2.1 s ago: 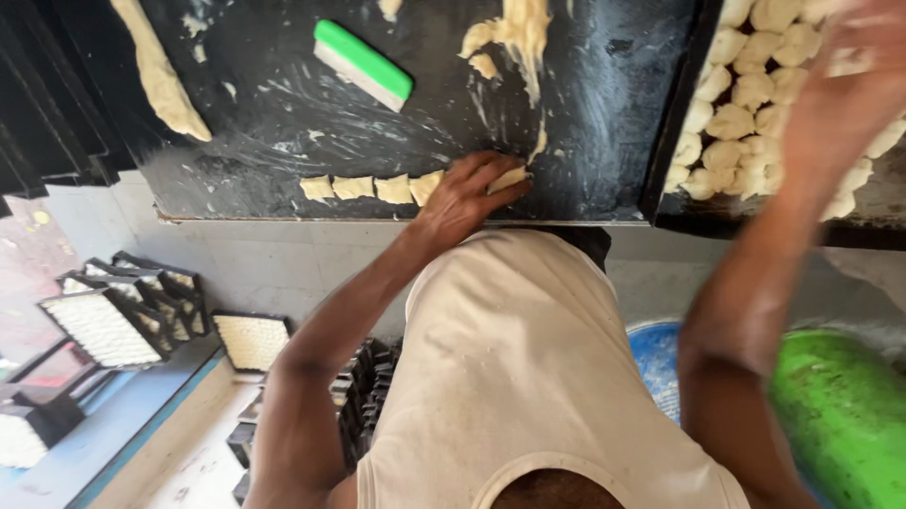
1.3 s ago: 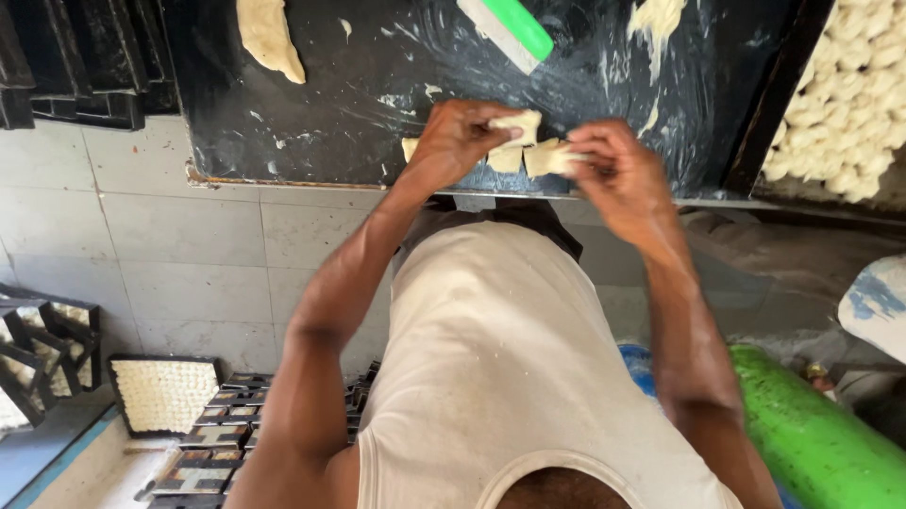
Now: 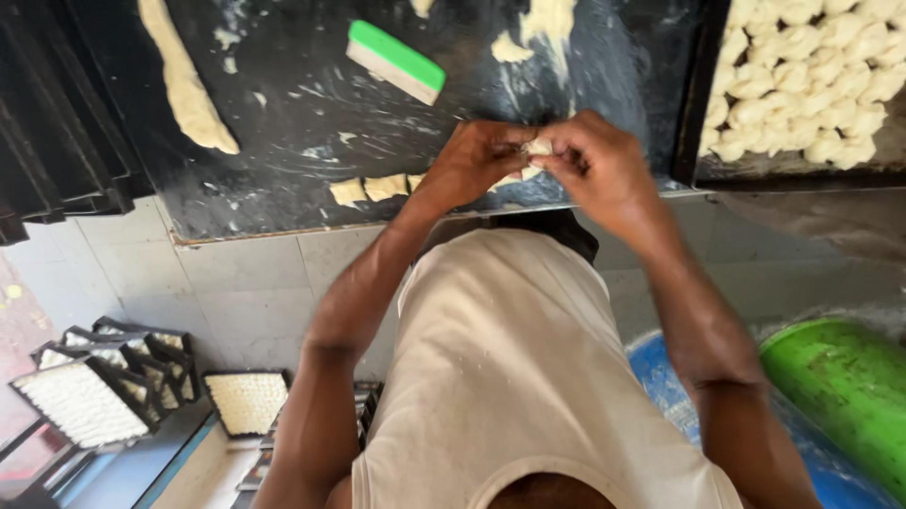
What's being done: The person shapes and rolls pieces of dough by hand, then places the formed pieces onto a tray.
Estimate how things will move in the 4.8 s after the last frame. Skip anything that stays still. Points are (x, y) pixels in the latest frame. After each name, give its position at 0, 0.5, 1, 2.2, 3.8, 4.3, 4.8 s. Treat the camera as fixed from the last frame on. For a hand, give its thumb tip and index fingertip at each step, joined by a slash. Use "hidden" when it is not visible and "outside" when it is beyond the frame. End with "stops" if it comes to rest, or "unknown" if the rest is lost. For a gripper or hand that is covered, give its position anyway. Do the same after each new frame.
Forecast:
small dough piece: (537, 147) (769, 41) hidden hidden hidden hidden hidden
small dough piece: (527, 173) (527, 173) (451, 194) (494, 136) hidden hidden hidden
small dough piece: (444, 189) (444, 189) (444, 189) (444, 189) (440, 169) (367, 175) (313, 147)
left hand: (528, 150)/(539, 121) (642, 102)/(684, 63) (462, 191)/(474, 173) (406, 200)/(413, 173) (448, 201)/(452, 177) (374, 182)/(365, 149) (316, 148)/(309, 126)
right hand: (537, 177)/(541, 149) (736, 56)/(742, 38) unknown

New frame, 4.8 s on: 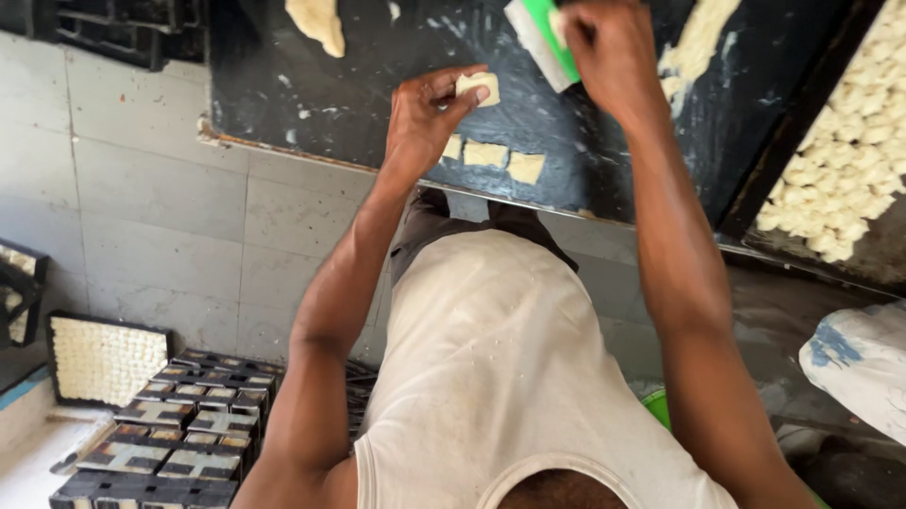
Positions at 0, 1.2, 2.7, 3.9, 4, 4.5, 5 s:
small dough piece: (478, 89) (602, 128) hidden hidden hidden hidden hidden
small dough piece: (525, 167) (525, 167) (561, 103) (596, 154) (603, 146) (675, 140) (853, 149)
left hand: (486, 92)/(484, 67) (601, 134)/(613, 114) (541, 120)/(544, 91) (574, 169)/(595, 148) (585, 165)/(595, 144) (635, 149)/(641, 130) (808, 132)/(867, 94)
right hand: (567, 22)/(570, 23) (659, 264)/(654, 256) (683, 89)/(689, 73) (591, 157)/(614, 144) (598, 158)/(611, 124) (672, 148)/(691, 105) (827, 170)/(845, 154)

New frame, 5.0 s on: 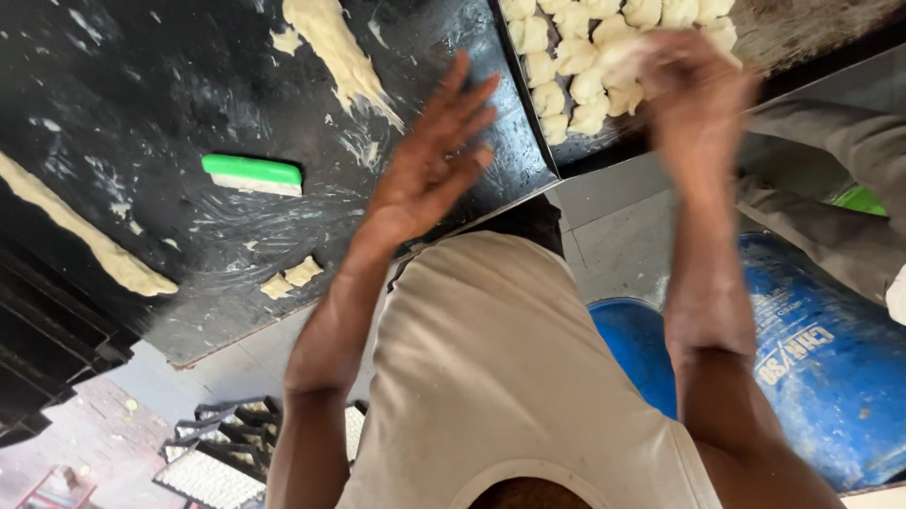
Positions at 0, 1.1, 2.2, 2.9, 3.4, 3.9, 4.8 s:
small dough piece: (303, 271) (281, 254) (323, 278) (504, 180) hidden hidden hidden
small dough piece: (276, 286) (276, 286) (276, 286) (276, 286) (273, 298) (229, 316) (326, 287)
left hand: (478, 156)/(478, 97) (278, 283)/(264, 248) (325, 310)/(320, 288) (460, 226)/(488, 207) (287, 294)/(269, 277) (226, 326)/(214, 318) (323, 297)/(330, 267)
right hand: (644, 70)/(644, 46) (368, 109)/(353, 114) (325, 298)/(323, 275) (512, 193)/(521, 173) (793, 32)/(791, 25) (342, 110)/(327, 102) (332, 318)/(313, 312)

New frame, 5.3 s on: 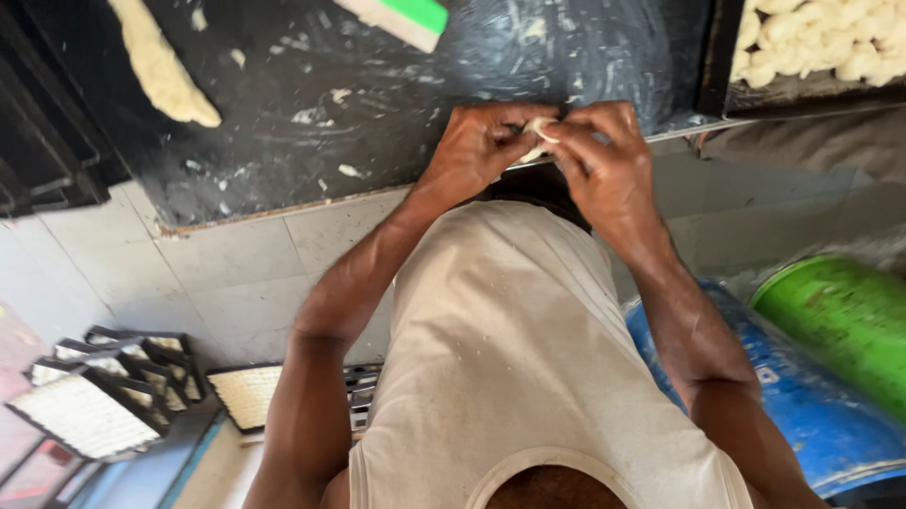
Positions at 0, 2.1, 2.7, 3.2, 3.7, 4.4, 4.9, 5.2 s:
green dough scraper: (398, 17) (398, 17) (332, 68) (274, 113) (390, 85) (609, 7) (360, 25) (360, 25)
long dough strip: (159, 65) (162, 92) (448, 96) (437, 122) (424, 128) hidden hidden hidden
small dough piece: hidden hidden hidden hidden hidden (352, 155) (450, 132) (393, 147)
left hand: (536, 137)/(552, 107) (62, 169)/(77, 135) (356, 124)/(350, 104) (323, 160)/(311, 132) (376, 158)/(387, 136) (350, 163)/(349, 135) (447, 146)/(444, 111) (399, 153)/(395, 131)
right hand: (546, 149)/(546, 124) (225, 49)/outside unknown

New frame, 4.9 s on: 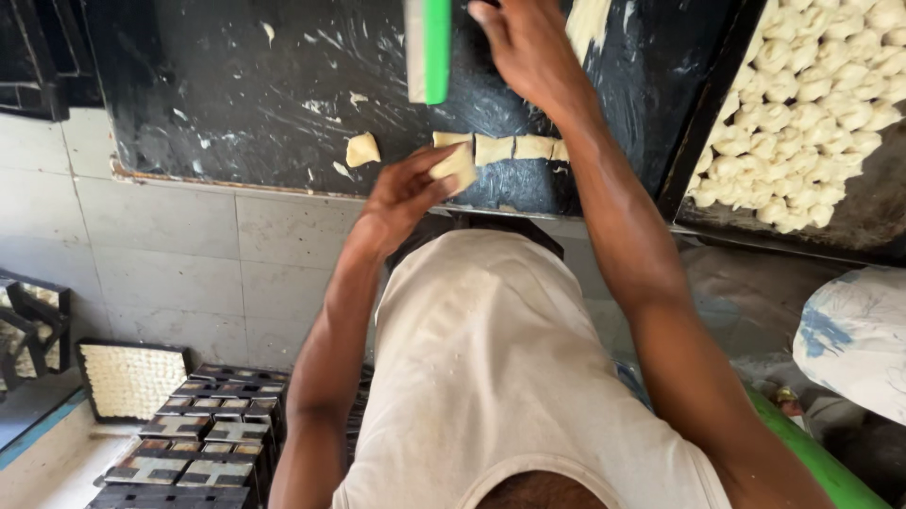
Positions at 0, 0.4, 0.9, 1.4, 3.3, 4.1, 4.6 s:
small dough piece: (454, 168) (394, 164) (468, 183) (446, 195) hidden hidden hidden
small dough piece: (567, 146) (567, 146) (567, 146) (567, 146) (567, 146) (473, 74) (450, 206)
left hand: (450, 180)/(454, 149) (399, 170)/(399, 149) (451, 194)/(469, 163) (434, 200)/(454, 182) (483, 161)/(484, 124) (489, 72)/(489, 48) (451, 199)/(473, 169)
right hand: (486, 16)/(494, 9) (632, 127)/(629, 98) (478, 192)/(491, 177) (452, 203)/(462, 186) (728, 95)/(766, 70) (475, 158)/(470, 147) (467, 183)/(475, 168)

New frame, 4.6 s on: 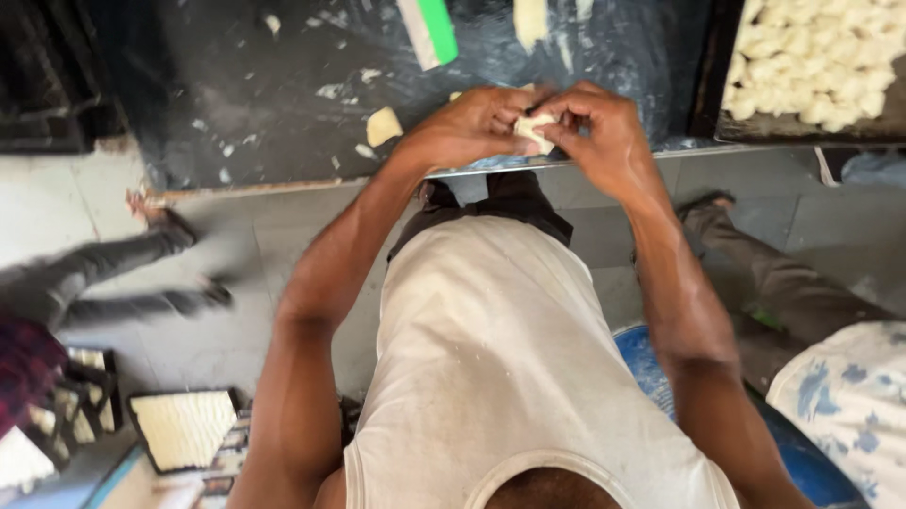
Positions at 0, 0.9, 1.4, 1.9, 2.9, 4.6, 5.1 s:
small dough piece: (535, 133) (704, 46) hidden hidden hidden hidden hidden
small dough piece: (571, 59) (571, 59) (571, 59) (544, 71) (489, 149) hidden hidden
small dough piece: (458, 108) (458, 108) (458, 108) (458, 108) (458, 108) (458, 108) (456, 84)
left hand: (524, 140)/(544, 105) (633, 72)/(646, 58) outside (495, 98)/(511, 78) (496, 154)/(512, 126) outside (447, 80)/(446, 73)
right hand: (541, 118)/(550, 98) (654, 95)/(664, 72) unknown

